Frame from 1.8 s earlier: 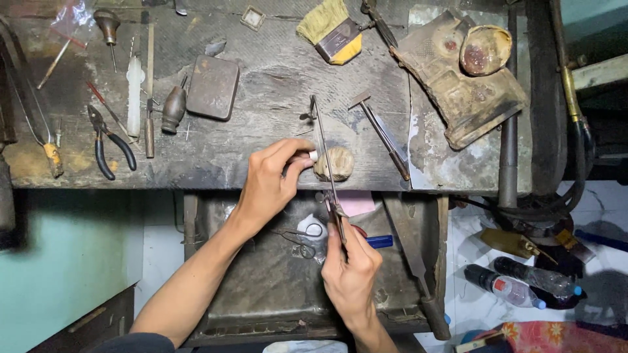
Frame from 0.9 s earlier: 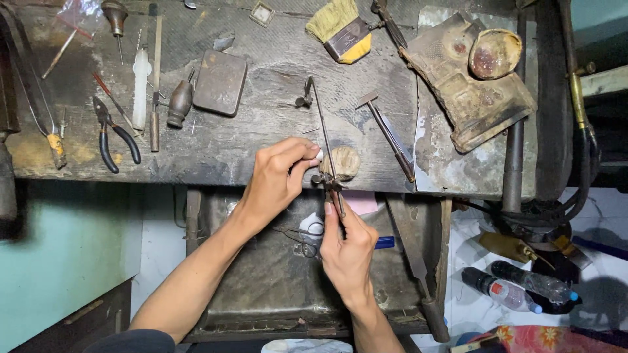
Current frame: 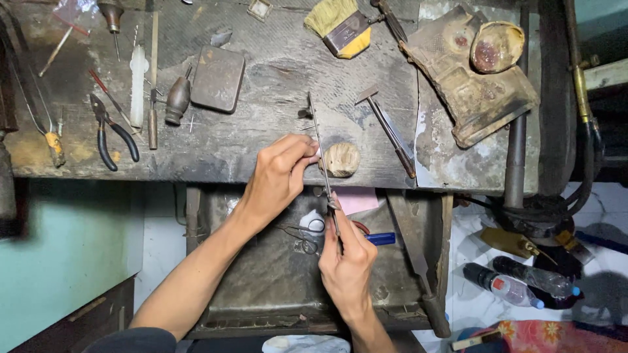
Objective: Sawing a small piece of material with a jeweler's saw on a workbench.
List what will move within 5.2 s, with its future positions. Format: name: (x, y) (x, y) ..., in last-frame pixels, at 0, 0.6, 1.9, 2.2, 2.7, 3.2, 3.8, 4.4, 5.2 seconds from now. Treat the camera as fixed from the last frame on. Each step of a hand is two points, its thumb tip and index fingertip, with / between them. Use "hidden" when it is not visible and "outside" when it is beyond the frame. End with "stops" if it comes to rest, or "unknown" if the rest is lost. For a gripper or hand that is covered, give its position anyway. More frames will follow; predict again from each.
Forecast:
jeweler's saw: (325, 169) (323, 161) (329, 183) (331, 168) (324, 156) (323, 164) (324, 159) (332, 183) (324, 157)
left hand: (312, 153)/(313, 156) (311, 153)/(314, 155) (311, 155)/(314, 157) (314, 153)/(318, 143) (313, 154)/(315, 154) stops
right hand: (330, 222)/(333, 202) (330, 219)/(333, 198) (331, 239)/(331, 247) (334, 223)/(336, 204) (330, 211)/(332, 189) (327, 221)/(333, 200) (327, 215)/(332, 194) (330, 237)/(327, 235) (330, 213)/(333, 191)

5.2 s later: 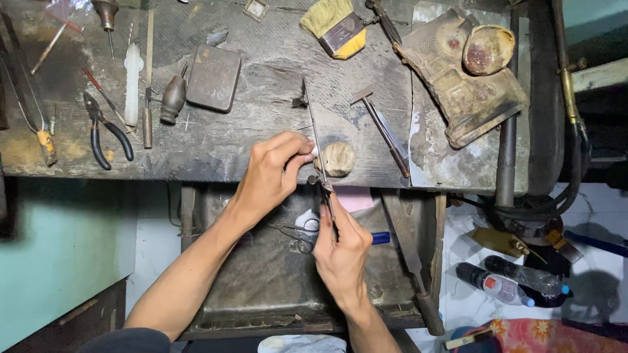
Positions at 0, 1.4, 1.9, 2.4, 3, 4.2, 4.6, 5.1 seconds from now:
jeweler's saw: (320, 156) (321, 166) (325, 171) (320, 157) (319, 168) (329, 184) (324, 163) (319, 157)
right hand: (326, 212)/(330, 190) (323, 217)/(328, 194) (326, 226)/(328, 209) (325, 213)/(328, 193) (324, 224)/(329, 201) (328, 236)/(325, 232) (327, 219)/(330, 201) (325, 212)/(329, 194)

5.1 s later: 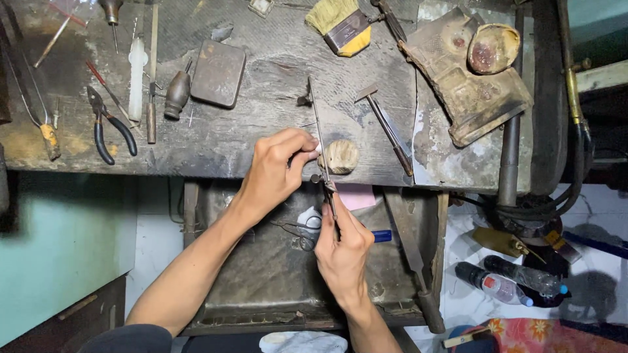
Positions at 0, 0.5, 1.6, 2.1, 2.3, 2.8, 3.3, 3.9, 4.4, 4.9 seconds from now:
jeweler's saw: (323, 154) (323, 155) (329, 171) (327, 159) (324, 157) (327, 173) (324, 167) (324, 159) (326, 184) (325, 160)
right hand: (328, 209)/(333, 191) (326, 211)/(329, 190) (333, 229)/(332, 211) (329, 215)/(334, 197) (328, 213)/(332, 196) (330, 227)/(332, 207) (325, 218)/(331, 196) (326, 214)/(331, 195) (327, 237)/(332, 215) (330, 215)/(331, 195)

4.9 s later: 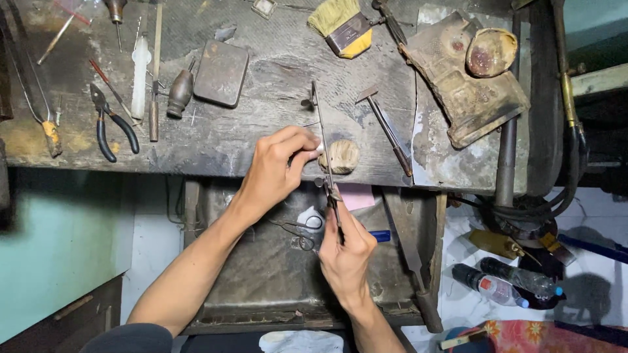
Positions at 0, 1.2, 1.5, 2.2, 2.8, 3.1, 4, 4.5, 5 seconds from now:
jeweler's saw: (327, 159) (326, 156) (328, 163) (335, 176) (327, 160) (327, 159) (326, 173) (329, 177) (335, 177)
right hand: (331, 213)/(332, 194) (328, 212)/(330, 192) (328, 214)/(331, 195) (332, 229)/(328, 228) (332, 214)/(334, 194) (330, 214)/(332, 195) (329, 229)/(334, 205) (330, 231)/(333, 212) (332, 231)/(328, 230)

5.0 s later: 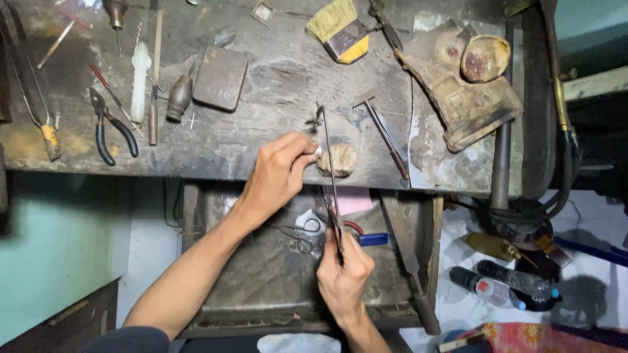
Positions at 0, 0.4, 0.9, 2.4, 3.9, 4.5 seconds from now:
jeweler's saw: (333, 180) (325, 171) (324, 163) (322, 156) (324, 178) (322, 155)
right hand: (330, 234)/(326, 233) (329, 224)/(331, 205) (328, 216)/(329, 196) (330, 209)/(333, 189) (324, 230)/(331, 209) (329, 210)/(330, 189)

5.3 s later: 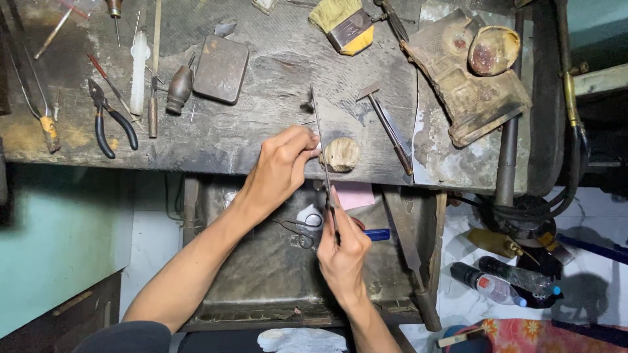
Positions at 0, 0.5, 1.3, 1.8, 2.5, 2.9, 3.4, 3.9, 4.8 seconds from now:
jeweler's saw: (325, 162) (327, 158) (324, 153) (328, 177) (322, 150) (325, 165) (360, 175) (401, 106) (414, 125)
small silver ring: (318, 146) (319, 145) (319, 146) (318, 144) (319, 145) (318, 145) (319, 146) (342, 175) (348, 182)
left hand: (313, 147)/(312, 149) (315, 145)/(312, 149) (313, 146)/(312, 150) (312, 145)/(311, 150) (314, 148)/(312, 152) (311, 145)/(310, 152) (314, 146)/(316, 144) (340, 181)/(344, 175) (347, 187)/(349, 172)
right hand: (329, 215)/(333, 192) (334, 210)/(337, 188) (332, 206)/(333, 187) (333, 228)/(337, 211) (330, 199)/(328, 182) (330, 217)/(334, 195) (345, 225)/(360, 202) (350, 180)/(364, 160) (353, 189)/(371, 164)

